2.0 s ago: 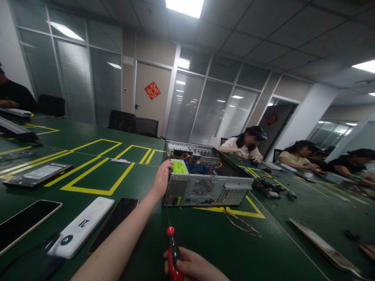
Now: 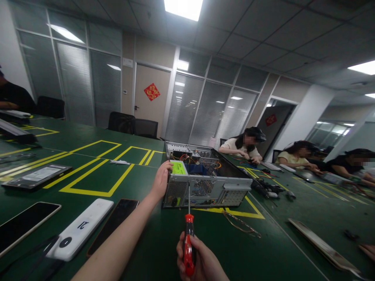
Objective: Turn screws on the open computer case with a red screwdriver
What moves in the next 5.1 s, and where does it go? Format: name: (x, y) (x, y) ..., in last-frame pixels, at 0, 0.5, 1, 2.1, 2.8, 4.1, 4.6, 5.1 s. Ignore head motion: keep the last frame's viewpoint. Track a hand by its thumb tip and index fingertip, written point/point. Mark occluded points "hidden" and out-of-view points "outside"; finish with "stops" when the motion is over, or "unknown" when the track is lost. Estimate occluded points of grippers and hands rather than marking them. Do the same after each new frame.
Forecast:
red and black screwdriver: (189, 229) (190, 227) (195, 226) (203, 222) stops
right hand: (190, 232)/(180, 237) (191, 232)/(181, 236) (195, 227)/(186, 247) (208, 218)/(197, 222) (206, 219)/(203, 232) (205, 219)/(197, 225) stops

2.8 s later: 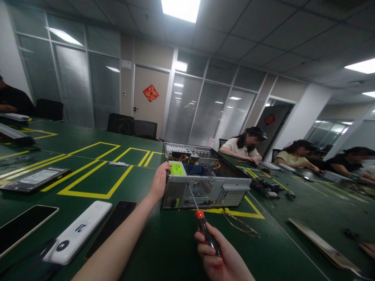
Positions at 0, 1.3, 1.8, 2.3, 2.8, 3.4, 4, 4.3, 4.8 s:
red and black screwdriver: (203, 223) (203, 224) (202, 226) (203, 226) (204, 223) (180, 249) (180, 247) (180, 247) (177, 247)
right hand: (205, 220)/(203, 233) (204, 219)/(196, 225) (205, 219)/(196, 224) (204, 219)/(197, 224) (206, 218)/(201, 224) (180, 237)/(173, 253) (180, 235)/(174, 250) (180, 235)/(174, 250) (178, 234)/(167, 250)

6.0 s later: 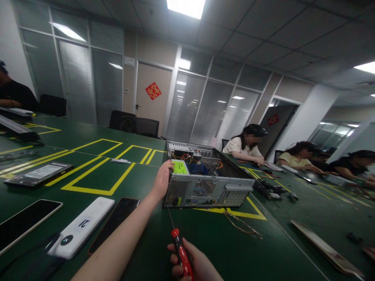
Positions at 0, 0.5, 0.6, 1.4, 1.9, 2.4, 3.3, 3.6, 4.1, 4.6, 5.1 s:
red and black screwdriver: (179, 244) (180, 242) (181, 241) (180, 243) (181, 242) (179, 243) (188, 245) (188, 244) (189, 244) (188, 244) (183, 244)
right hand: (180, 234)/(171, 246) (183, 234)/(173, 245) (182, 234)/(177, 249) (181, 235)/(175, 247) (180, 235)/(178, 245) (181, 236)/(171, 242) (190, 235)/(183, 241) (190, 235)/(183, 240) (191, 234)/(184, 239) (189, 235)/(181, 237) (188, 259)/(180, 236)

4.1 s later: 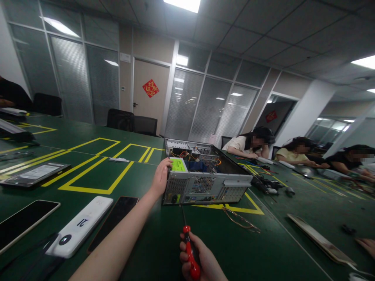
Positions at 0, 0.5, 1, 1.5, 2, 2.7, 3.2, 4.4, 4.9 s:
red and black screwdriver: (188, 240) (187, 239) (182, 240) (196, 240) (193, 233) (188, 238) (191, 239) (193, 236) (195, 239)
right hand: (190, 230)/(184, 235) (189, 231)/(181, 234) (187, 254)/(179, 232) (197, 233)/(191, 245) (204, 243)/(191, 244) (199, 260)/(186, 245) (199, 250)/(187, 242) (200, 242)/(194, 246) (199, 243)/(192, 250)

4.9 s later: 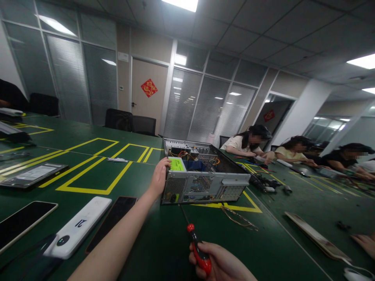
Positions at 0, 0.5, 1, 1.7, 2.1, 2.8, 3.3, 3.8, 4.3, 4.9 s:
red and black screwdriver: (194, 237) (187, 223) (186, 220) (177, 218) (181, 217) (182, 217) (181, 215) (183, 217) (180, 221) (196, 238)
right hand: (198, 242)/(191, 248) (193, 240)/(184, 236) (192, 235)/(184, 231) (189, 245)/(172, 222) (186, 220)/(174, 223) (187, 229)/(178, 229) (190, 232)/(176, 223) (194, 225)/(178, 221) (190, 248)/(175, 224) (196, 234)/(191, 244)

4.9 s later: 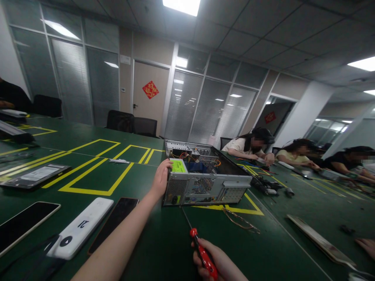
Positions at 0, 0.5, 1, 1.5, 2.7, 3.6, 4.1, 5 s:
right hand: (197, 236)/(192, 247) (198, 236)/(192, 246) (194, 239)/(198, 242) (198, 234)/(192, 240) (201, 233)/(190, 241) (200, 236)/(198, 245) stops

